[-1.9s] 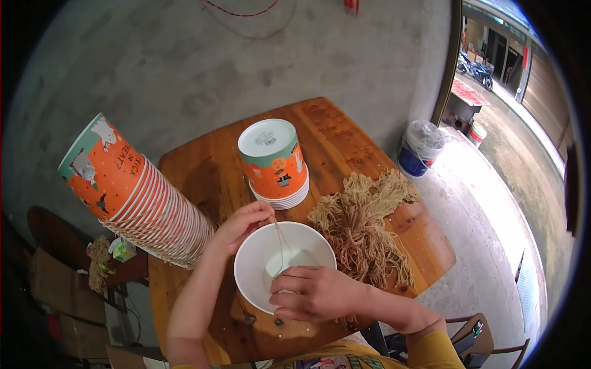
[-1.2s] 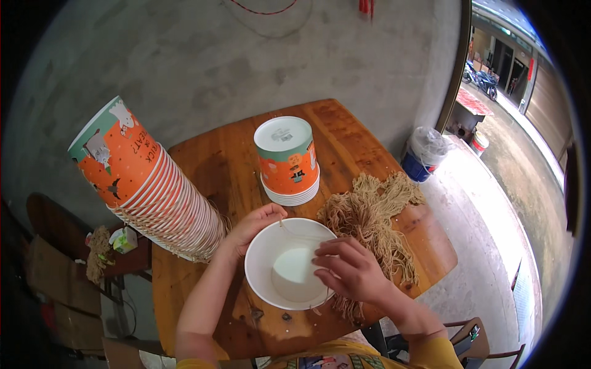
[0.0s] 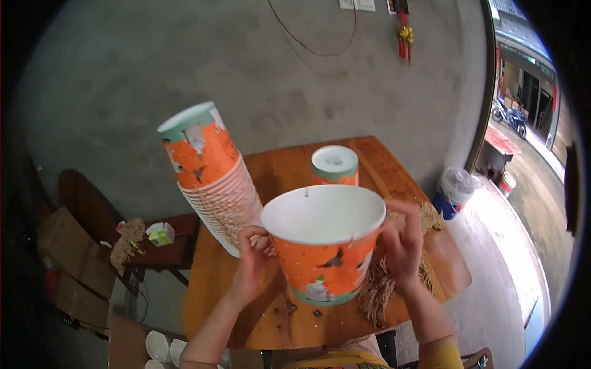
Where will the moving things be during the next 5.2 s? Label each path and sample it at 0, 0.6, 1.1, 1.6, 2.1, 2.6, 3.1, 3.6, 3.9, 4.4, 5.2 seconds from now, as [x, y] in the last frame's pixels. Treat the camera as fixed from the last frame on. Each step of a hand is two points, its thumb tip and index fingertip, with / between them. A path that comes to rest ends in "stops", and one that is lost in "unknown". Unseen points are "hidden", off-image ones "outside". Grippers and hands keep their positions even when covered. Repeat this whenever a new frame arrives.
orange Halloween paper bucket: [324, 244] [266, 248] [190, 158] [174, 77] [181, 110] [188, 132] [197, 144] [198, 144] [196, 145] [199, 144] [201, 145]
left hand: [249, 248]/[268, 223] [240, 264]/[244, 304] [200, 217]/[143, 163] [146, 79]/[138, 74] [160, 122]/[147, 108] [167, 147]/[156, 130] [178, 161]/[163, 146] [175, 186]/[163, 168] [201, 194]/[168, 170] [207, 194]/[169, 172] outside
right hand: [383, 223]/[384, 211] [309, 169]/[296, 168] [277, 146]/[280, 163] [212, 85]/[220, 80] [218, 114]/[225, 116] [225, 143]/[232, 143] [229, 162]/[235, 161] [226, 169]/[235, 139] [219, 174]/[234, 141] [219, 176]/[239, 140] [334, 168]/[336, 162]

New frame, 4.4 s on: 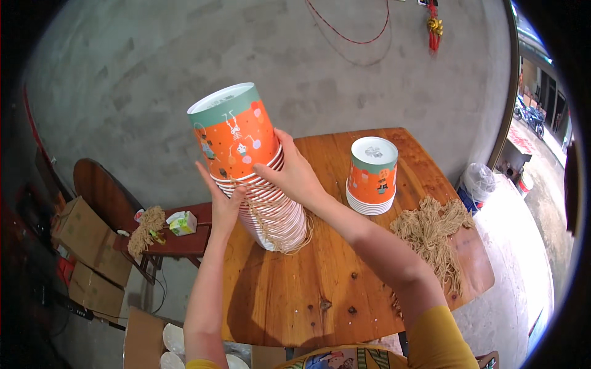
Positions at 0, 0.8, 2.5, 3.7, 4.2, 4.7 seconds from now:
orange Halloween paper bucket: [373, 170] [373, 169] [370, 244] stops
piece of tan twine: hidden hidden [451, 257] [369, 288] [389, 286] [378, 279]
left hand: [244, 189]/[198, 164] outside [349, 279]/[353, 274] [374, 303]/[372, 317] [366, 275]/[367, 266] [369, 270]/[369, 264]
right hand: [257, 169]/[278, 131] [373, 163]/[375, 157] [455, 251]/[453, 251] [383, 305]/[381, 292] [390, 292]/[391, 292] [382, 286]/[387, 282]

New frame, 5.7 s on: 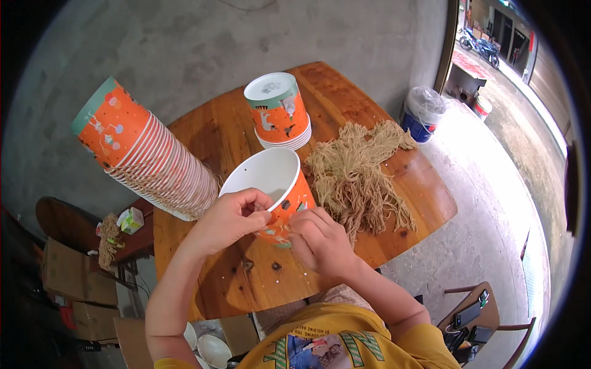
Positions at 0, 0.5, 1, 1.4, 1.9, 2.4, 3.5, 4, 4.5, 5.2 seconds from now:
piece of tan twine: [284, 226] [285, 216] [285, 219] [285, 220] [283, 222] [296, 219] [296, 200] [288, 206] [305, 199] [298, 216]
left hand: [269, 217]/[272, 212] [276, 220]/[288, 207] [279, 220]/[276, 214] [272, 220]/[272, 202] [275, 221]/[280, 204] [287, 217]/[291, 217] [295, 210]/[298, 192] [297, 209]/[303, 207] [302, 210]/[304, 214] [299, 207]/[305, 205]
right hand: [292, 238]/[295, 232] [291, 222]/[290, 225] [291, 221]/[290, 220] [292, 222]/[297, 217] [293, 217]/[297, 213] [300, 222]/[303, 216] [300, 203]/[302, 205] [295, 205]/[294, 213] [316, 195]/[312, 193] [306, 220]/[304, 214]

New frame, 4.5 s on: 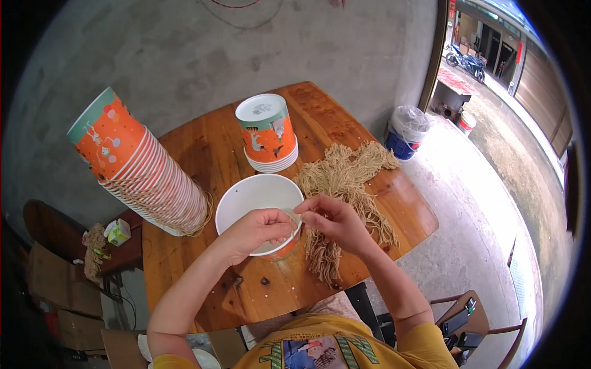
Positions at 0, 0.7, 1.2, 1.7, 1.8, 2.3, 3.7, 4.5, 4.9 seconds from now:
piece of tan twine: [294, 218] [286, 233] [294, 225] [300, 226] [299, 228] [295, 235] [297, 225] stops
left hand: [291, 228]/[292, 231] [287, 225]/[293, 224] [286, 226]/[287, 217] [289, 231]/[291, 220] [288, 233]/[290, 224] [284, 231]/[283, 227] [289, 229]/[288, 199] stops
right hand: [304, 215]/[300, 212] [294, 237]/[293, 232] [302, 230]/[303, 224] [300, 230]/[305, 229] [299, 231]/[303, 229] [295, 238]/[300, 234] [300, 230]/[301, 224] [303, 231]/[306, 223] [303, 234]/[305, 226]

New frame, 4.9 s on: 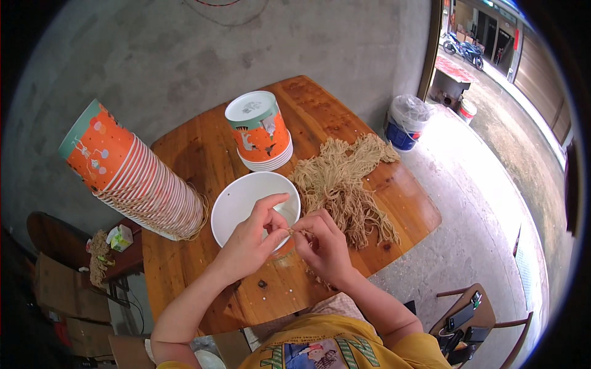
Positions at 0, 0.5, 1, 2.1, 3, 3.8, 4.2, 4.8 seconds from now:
orange Halloween paper bucket: [256, 213] [256, 213] [256, 213] [253, 212] [251, 219] [248, 212] [261, 203] [252, 209]
piece of tan twine: [291, 231] [293, 229] [294, 231] [287, 245] [277, 265] [267, 264] [257, 255] hidden
left hand: [286, 234]/[284, 198] [285, 233]/[288, 200] [287, 234]/[292, 206] [278, 228]/[279, 226] [272, 260]/[284, 258] [259, 249]/[268, 251] [247, 240]/[255, 242] [253, 238]/[246, 237]
right hand: [297, 236]/[298, 227] [300, 233]/[300, 229] [300, 233]/[302, 229] [291, 249]/[294, 251] [283, 286]/[285, 280] [280, 290]/[279, 286] [273, 290]/[272, 283] [320, 283]/[303, 304]

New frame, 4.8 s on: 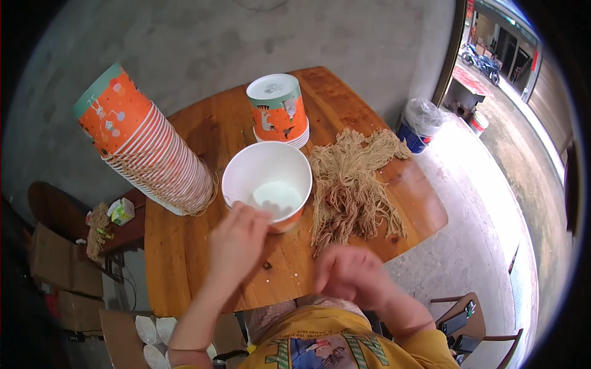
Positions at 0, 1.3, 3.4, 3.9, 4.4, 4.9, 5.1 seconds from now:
orange Halloween paper bucket: [268, 185] [245, 220] stops
piece of tan twine: hidden [285, 204] [280, 198] [282, 197] [276, 197] [262, 202] [261, 202]
left hand: [265, 215]/[257, 214] [281, 286]/[277, 272] [263, 257]/[267, 242] [262, 253]/[268, 238] [263, 235]/[259, 234] [275, 239]/[279, 221] [277, 238]/[281, 228]
right hand: [339, 264]/[318, 285] [292, 290]/[288, 275] [277, 254]/[285, 249] [276, 252]/[284, 246] [285, 249]/[292, 240] [275, 234]/[277, 236] [286, 230]/[286, 228]

